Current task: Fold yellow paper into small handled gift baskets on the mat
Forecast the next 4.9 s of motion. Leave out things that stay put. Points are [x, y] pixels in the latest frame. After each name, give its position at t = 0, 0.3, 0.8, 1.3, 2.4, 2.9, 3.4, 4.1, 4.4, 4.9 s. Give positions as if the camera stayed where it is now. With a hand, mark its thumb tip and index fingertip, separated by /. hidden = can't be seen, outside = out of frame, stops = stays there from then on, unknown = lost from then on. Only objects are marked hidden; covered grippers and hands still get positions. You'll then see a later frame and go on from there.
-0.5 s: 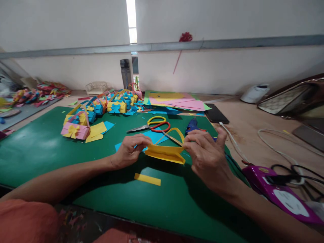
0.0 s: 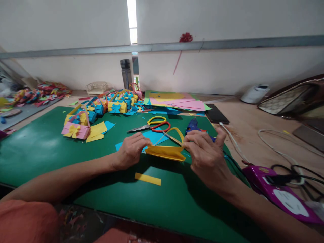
yellow paper basket with handle: [166, 151] [165, 149] [170, 157] [170, 158] [164, 152] [164, 155] [166, 142] [172, 134] [164, 136] [160, 138]
left hand: [146, 144]/[152, 146] [145, 142]/[151, 144] [162, 153]/[163, 156] [162, 148]/[162, 154] [150, 140]/[146, 144] [152, 138]/[151, 137] [146, 131]/[155, 134] [163, 153]/[166, 148] [164, 145]/[165, 140] [165, 149]/[164, 144]
right hand: [195, 144]/[183, 149] [190, 143]/[181, 147] [181, 150]/[177, 155] [186, 151]/[179, 156] [181, 142]/[176, 133] [180, 143]/[175, 142] [187, 136]/[184, 142] [191, 133]/[188, 140] [180, 145]/[176, 144] [176, 153]/[172, 141]

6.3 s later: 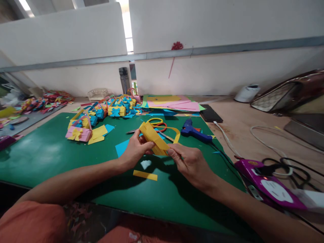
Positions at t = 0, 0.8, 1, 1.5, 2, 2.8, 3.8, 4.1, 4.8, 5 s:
yellow paper basket with handle: [154, 139] [155, 138] [155, 139] [158, 143] [158, 144] [161, 142] [159, 142] [161, 147] [160, 145] [159, 144]
left hand: [157, 142]/[151, 131] [157, 145]/[150, 133] [156, 144]/[151, 132] [158, 147]/[151, 126] [158, 148]/[152, 128] [163, 149]/[155, 130] [160, 149]/[160, 142] [159, 155]/[161, 158] [151, 141]/[154, 135] [153, 138]/[159, 137]
right hand: [168, 149]/[164, 153] [168, 148]/[169, 151] [168, 148]/[167, 153] [169, 148]/[170, 155] [167, 149]/[173, 158] [168, 146]/[172, 151] [166, 148]/[166, 134] [176, 145]/[162, 137] [172, 144]/[161, 139] [171, 144]/[161, 139]

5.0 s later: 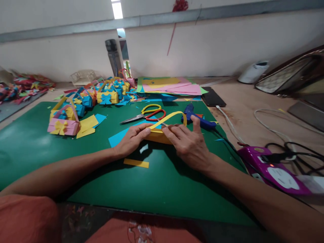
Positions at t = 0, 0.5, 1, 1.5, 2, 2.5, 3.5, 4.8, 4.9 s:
yellow paper basket with handle: [159, 134] [161, 136] [165, 138] [161, 136] [155, 138] [154, 139] [155, 142] [152, 148] [152, 148]
left hand: [152, 129]/[159, 127] [152, 129]/[154, 137] [153, 133]/[152, 140] [155, 139]/[155, 136] [160, 138]/[161, 132] [158, 138]/[161, 131] [159, 137]/[160, 129] [163, 143]/[163, 131] [161, 140]/[161, 131]
right hand: [173, 134]/[161, 128] [178, 136]/[167, 133] [177, 139]/[182, 143] [177, 138]/[177, 137] [173, 139]/[171, 139] [172, 140]/[166, 139] [174, 140]/[172, 145] [165, 146]/[161, 140] [165, 144]/[164, 141]

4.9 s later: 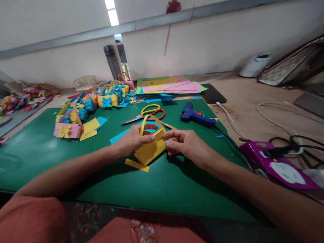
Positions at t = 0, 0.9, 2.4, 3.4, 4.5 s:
yellow paper basket with handle: [150, 146] [151, 148] [158, 144] [162, 159] [159, 146]
left hand: [159, 138]/[159, 130] [159, 138]/[156, 134] [151, 116]/[156, 124] [155, 133]/[160, 141] [157, 142]/[162, 137]
right hand: [163, 142]/[162, 139] [164, 144]/[162, 144] [166, 134]/[165, 124] [163, 140]/[161, 134] [170, 137]/[168, 143]

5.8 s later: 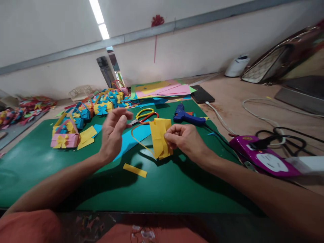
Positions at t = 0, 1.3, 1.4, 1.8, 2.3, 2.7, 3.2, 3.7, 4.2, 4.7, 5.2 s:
yellow paper basket with handle: [160, 138] [159, 138] [159, 139] [158, 138] [159, 138] [158, 138] [158, 136] [160, 134] [161, 132] [159, 131] [160, 128]
left hand: [126, 115]/[130, 114] [157, 141]/[150, 139] [157, 141]/[149, 140] [155, 140]/[147, 140] [154, 138]/[150, 138] [155, 137]/[154, 140] [156, 137]/[155, 137] [155, 138]/[156, 134] [158, 138]/[153, 138] [153, 145]/[152, 143] [154, 145]/[150, 124]
right hand: [165, 136]/[169, 138] [163, 137]/[166, 141] [163, 137]/[166, 141] [161, 139]/[164, 143] [161, 138]/[163, 144] [160, 139]/[159, 143] [161, 140]/[162, 146] [161, 139]/[159, 144] [162, 141]/[164, 149] [159, 143]/[153, 146] [155, 142]/[157, 150]

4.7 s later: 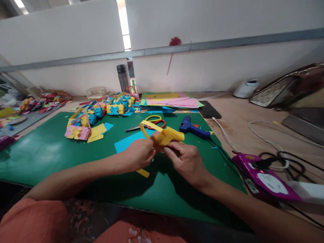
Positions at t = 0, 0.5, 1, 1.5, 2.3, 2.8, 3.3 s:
yellow paper basket with handle: [166, 137] [168, 134] [162, 138] [161, 145] [158, 148] stops
left hand: [158, 149]/[157, 147] [159, 150]/[158, 130] [150, 143]/[155, 134] [150, 148]/[155, 141] [142, 148]/[149, 134] [145, 145]/[149, 143] [146, 146]/[150, 144]
right hand: [165, 148]/[159, 150] [162, 145]/[163, 153] [159, 153]/[157, 157] [167, 148]/[163, 138] [170, 153]/[162, 143] [172, 151]/[162, 146] [164, 152]/[157, 146]

